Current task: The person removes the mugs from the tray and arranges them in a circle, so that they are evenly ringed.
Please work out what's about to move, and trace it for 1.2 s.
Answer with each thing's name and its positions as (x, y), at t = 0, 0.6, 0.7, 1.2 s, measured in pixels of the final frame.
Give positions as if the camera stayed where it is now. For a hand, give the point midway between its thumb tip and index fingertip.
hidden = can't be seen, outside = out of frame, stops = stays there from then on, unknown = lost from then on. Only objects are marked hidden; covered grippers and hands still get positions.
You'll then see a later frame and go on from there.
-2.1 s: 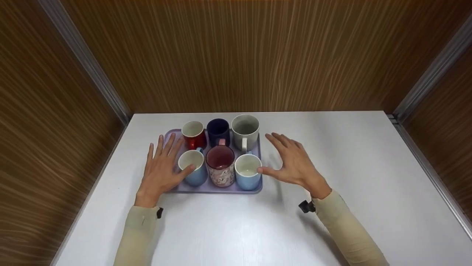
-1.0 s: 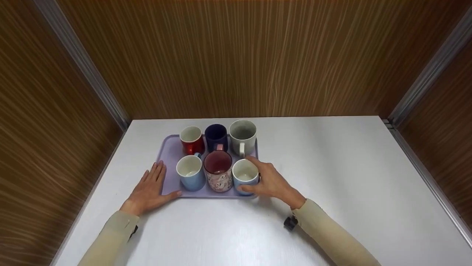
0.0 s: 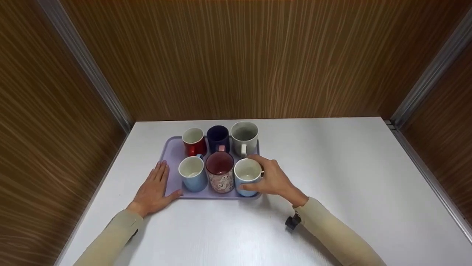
light blue mug: (248, 177) (260, 165) (263, 163) (282, 152)
right hand: (246, 172) (258, 161) (262, 158) (281, 146)

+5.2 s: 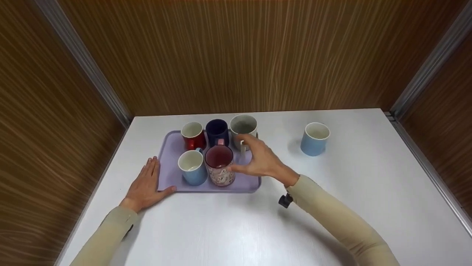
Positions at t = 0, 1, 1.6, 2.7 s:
pink patterned mug: (220, 165) (220, 165) (219, 164) (248, 153)
right hand: (235, 151) (222, 158) (220, 157) (248, 145)

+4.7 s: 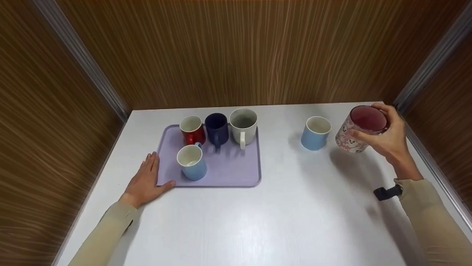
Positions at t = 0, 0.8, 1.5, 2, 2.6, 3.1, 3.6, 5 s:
pink patterned mug: (361, 129) (347, 142) stops
right hand: (365, 117) (352, 131) (345, 132) (346, 130) (344, 118) (308, 115) (274, 118) (206, 151)

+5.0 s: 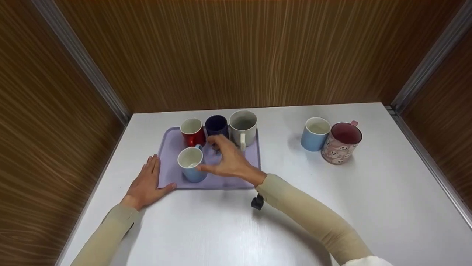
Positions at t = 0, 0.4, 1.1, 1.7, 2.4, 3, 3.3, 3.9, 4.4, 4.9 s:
light blue mug: (192, 164) (192, 164) (192, 164) (192, 164) (202, 164) (225, 165) (239, 164) (279, 158) (312, 159) (335, 164)
right hand: (206, 152) (200, 161) (196, 160) (196, 159) (205, 161) (227, 161) (241, 160) (281, 153) (314, 154) (338, 161)

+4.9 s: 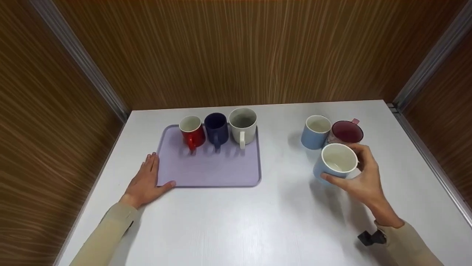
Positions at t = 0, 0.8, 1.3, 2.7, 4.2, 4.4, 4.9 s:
light blue mug: (336, 163) (350, 168) (347, 166) stops
right hand: (339, 160) (353, 163) (351, 162) (356, 160) (261, 142) (250, 142) (241, 140)

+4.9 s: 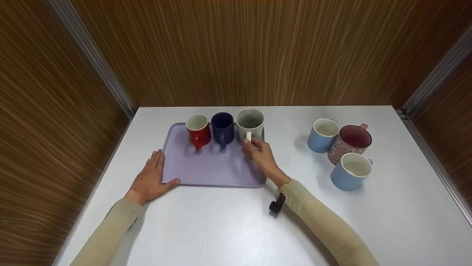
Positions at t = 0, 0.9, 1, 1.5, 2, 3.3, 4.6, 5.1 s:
large white mug: (250, 126) (251, 127) (251, 127) (255, 127) (266, 128) (292, 137) (301, 139) (302, 141)
right hand: (247, 141) (254, 140) (255, 140) (264, 141) (276, 144) (307, 152) (318, 151) (324, 152)

